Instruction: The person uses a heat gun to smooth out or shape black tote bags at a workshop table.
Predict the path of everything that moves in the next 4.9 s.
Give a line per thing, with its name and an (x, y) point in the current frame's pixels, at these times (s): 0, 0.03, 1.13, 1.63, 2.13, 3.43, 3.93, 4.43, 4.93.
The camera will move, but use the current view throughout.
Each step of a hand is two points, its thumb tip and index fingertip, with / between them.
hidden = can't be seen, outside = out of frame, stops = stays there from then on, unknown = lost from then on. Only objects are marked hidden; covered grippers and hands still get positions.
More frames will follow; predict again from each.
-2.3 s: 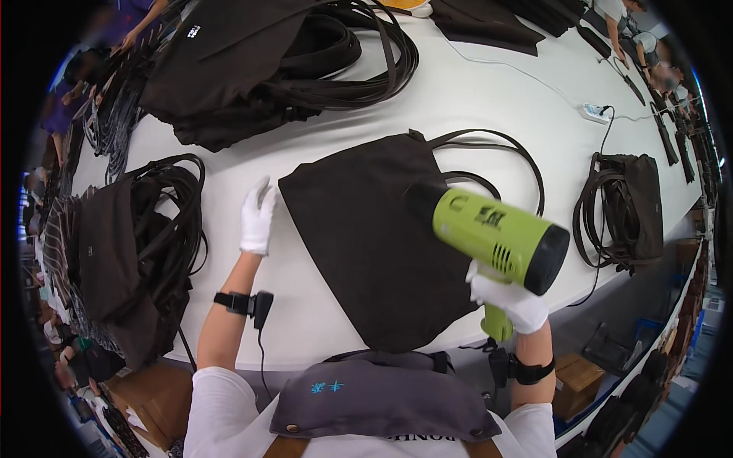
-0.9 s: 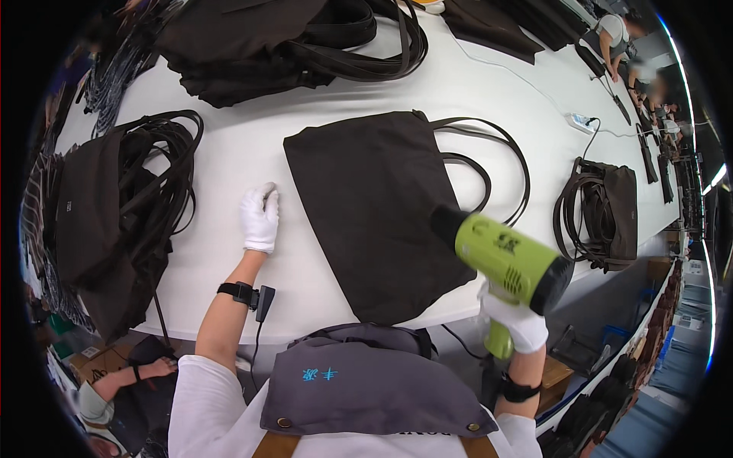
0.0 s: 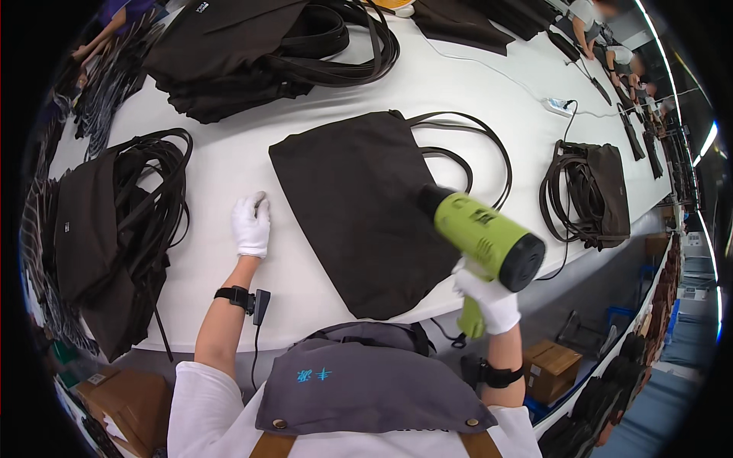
green heat gun: (479, 232) (493, 227) (492, 332) (468, 317) (490, 306) (456, 260) (421, 253) (429, 260) (440, 262)
black tote bag: (364, 210) (364, 210) (364, 210) (368, 208) (377, 206) (233, 19) outside (238, 14) (231, 16)
left hand: (264, 202)/(263, 196) (264, 202)/(263, 196) (266, 205)/(265, 200) (311, 229)/(306, 226) (350, 229)/(341, 217) (144, 33)/(173, 34) outside (176, 61)/(169, 62) (155, 114)/(147, 110)
right hand: (457, 277)/(458, 266) (468, 275)/(471, 263) (482, 368)/(484, 348) (457, 360)/(459, 331) (472, 351)/(474, 322) (454, 276)/(450, 254) (434, 291)/(431, 272) (425, 306)/(422, 289) (437, 303)/(430, 286)

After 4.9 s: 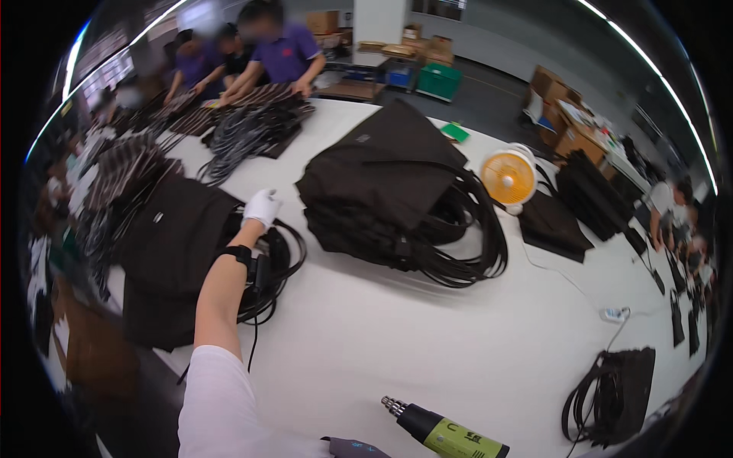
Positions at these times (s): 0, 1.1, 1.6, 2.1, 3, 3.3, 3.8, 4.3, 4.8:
green heat gun: (458, 442) (524, 445) outside outside outside outside outside (444, 455) (456, 423)
black tote bag: (178, 240) (232, 354) (361, 396) (361, 390) (364, 393) (362, 397) (353, 387) (347, 383) (347, 376)
left hand: (277, 200)/(271, 188) (305, 402)/(309, 389) (325, 407)/(316, 389) (304, 390)/(320, 393) (342, 379)/(330, 370) (353, 375)/(349, 359) (344, 352)/(339, 328) (350, 359)/(343, 320) (357, 288)/(350, 278)
right hand: outside/(441, 456) outside/(414, 435) outside/(423, 445) outside outside outside outside outside (432, 457)/(438, 434)

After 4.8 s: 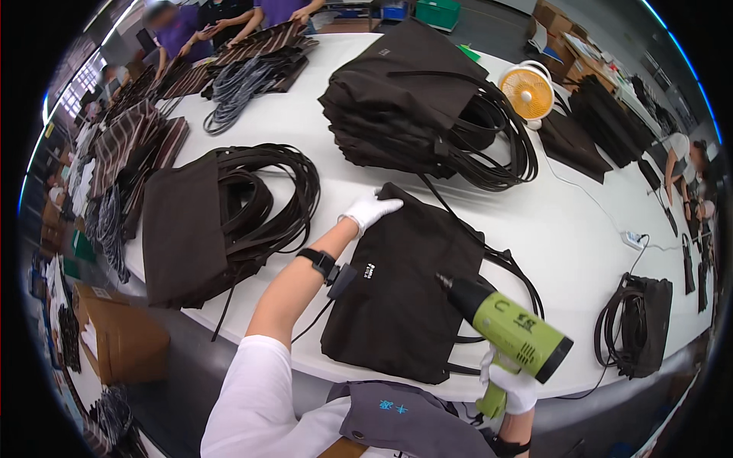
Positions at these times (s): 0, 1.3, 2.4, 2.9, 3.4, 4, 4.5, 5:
green heat gun: (512, 331) (459, 226) (467, 293) (437, 341) (437, 338) (425, 374) (405, 366) (451, 383)
left hand: (399, 201)/(389, 194) (372, 168)/(381, 185) (360, 308)/(350, 305) (349, 327)/(345, 320) (331, 341)/(342, 323) (325, 326)/(334, 320) (310, 305)/(335, 315) (308, 300)/(328, 312)
right hand: (492, 370)/(495, 345) (449, 275)/(446, 253) (453, 336)/(453, 318) (439, 379)/(437, 354) (426, 379)/(423, 369) (419, 412)/(419, 392) (400, 414)/(397, 393) (432, 421)/(434, 404)

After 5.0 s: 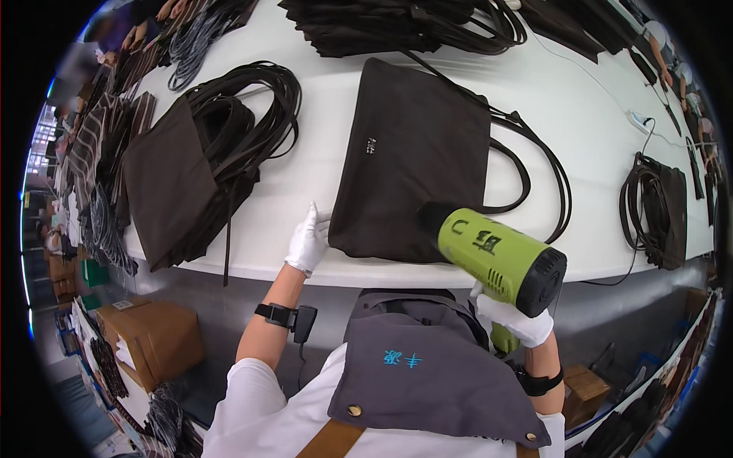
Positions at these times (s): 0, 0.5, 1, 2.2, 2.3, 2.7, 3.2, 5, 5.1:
green heat gun: (491, 253) (458, 279) (476, 299) (468, 279) (441, 277) (484, 283) (528, 295) (559, 222) (559, 219)
left hand: (312, 202)/(338, 214) (307, 203)/(334, 211) (312, 202)/(336, 209) (305, 190)/(319, 199) (304, 192)/(319, 199) (317, 201)/(326, 204) stops
right hand: (480, 305)/(479, 283) (467, 331)/(459, 303) (479, 346)/(475, 322) (465, 333)/(459, 311) (451, 322)/(440, 301) (485, 324)/(479, 291) (514, 342)/(511, 314) (546, 282)/(548, 264) (545, 275)/(547, 259)

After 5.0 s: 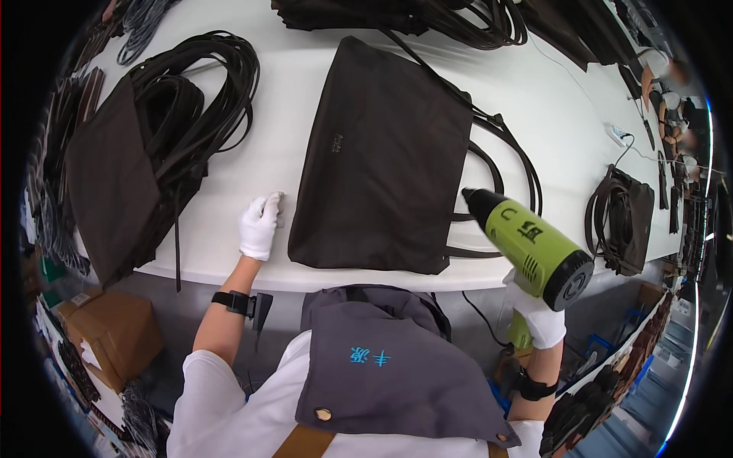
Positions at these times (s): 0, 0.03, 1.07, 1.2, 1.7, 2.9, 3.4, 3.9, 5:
green heat gun: (530, 243) (531, 240) (541, 195) (515, 214) (481, 218) (456, 78) (523, 127) (525, 129) (548, 173)
right hand: (511, 300)/(515, 282) (511, 294)/(514, 277) (517, 246)/(518, 234) (501, 255)/(501, 242) (471, 268)/(471, 244) (437, 133)/(436, 115) (498, 169)/(502, 145) (509, 175)/(509, 152) (532, 220)/(533, 197)

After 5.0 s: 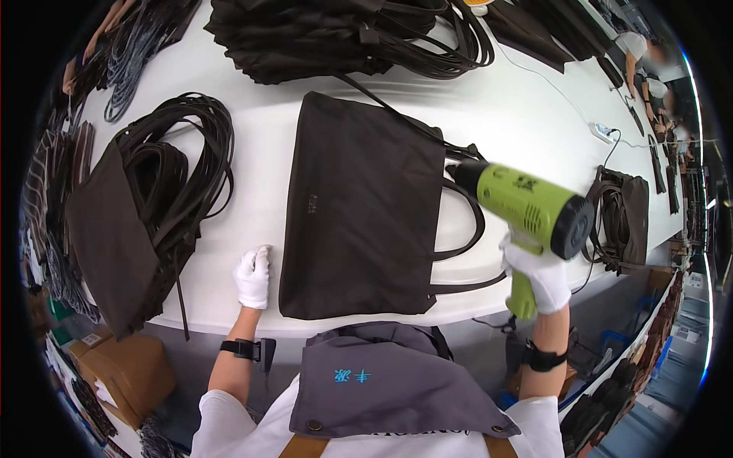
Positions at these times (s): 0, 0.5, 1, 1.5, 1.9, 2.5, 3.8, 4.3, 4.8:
green heat gun: (523, 204) (460, 168) (513, 250) (492, 321) (391, 330) (525, 306) (489, 281) (483, 301) (489, 259)
black tote bag: (364, 211) (364, 211) (364, 211) (364, 211) (364, 211) (364, 211) (340, 213) stops
left hand: (264, 251)/(269, 251) (261, 250)/(267, 248) (262, 251)/(268, 249) (260, 245)/(266, 244) (259, 240)/(268, 241) (418, 263)/(422, 240) (331, 225)/(347, 240) (333, 224)/(360, 225) (328, 230)/(346, 243)
right hand: (509, 255)/(510, 230) (453, 226)/(453, 203) (503, 292)/(505, 269) (493, 360)/(494, 325) (410, 378)/(402, 351) (501, 344)/(505, 328) (490, 326)/(486, 308) (489, 334)/(486, 322) (481, 305)/(478, 284)

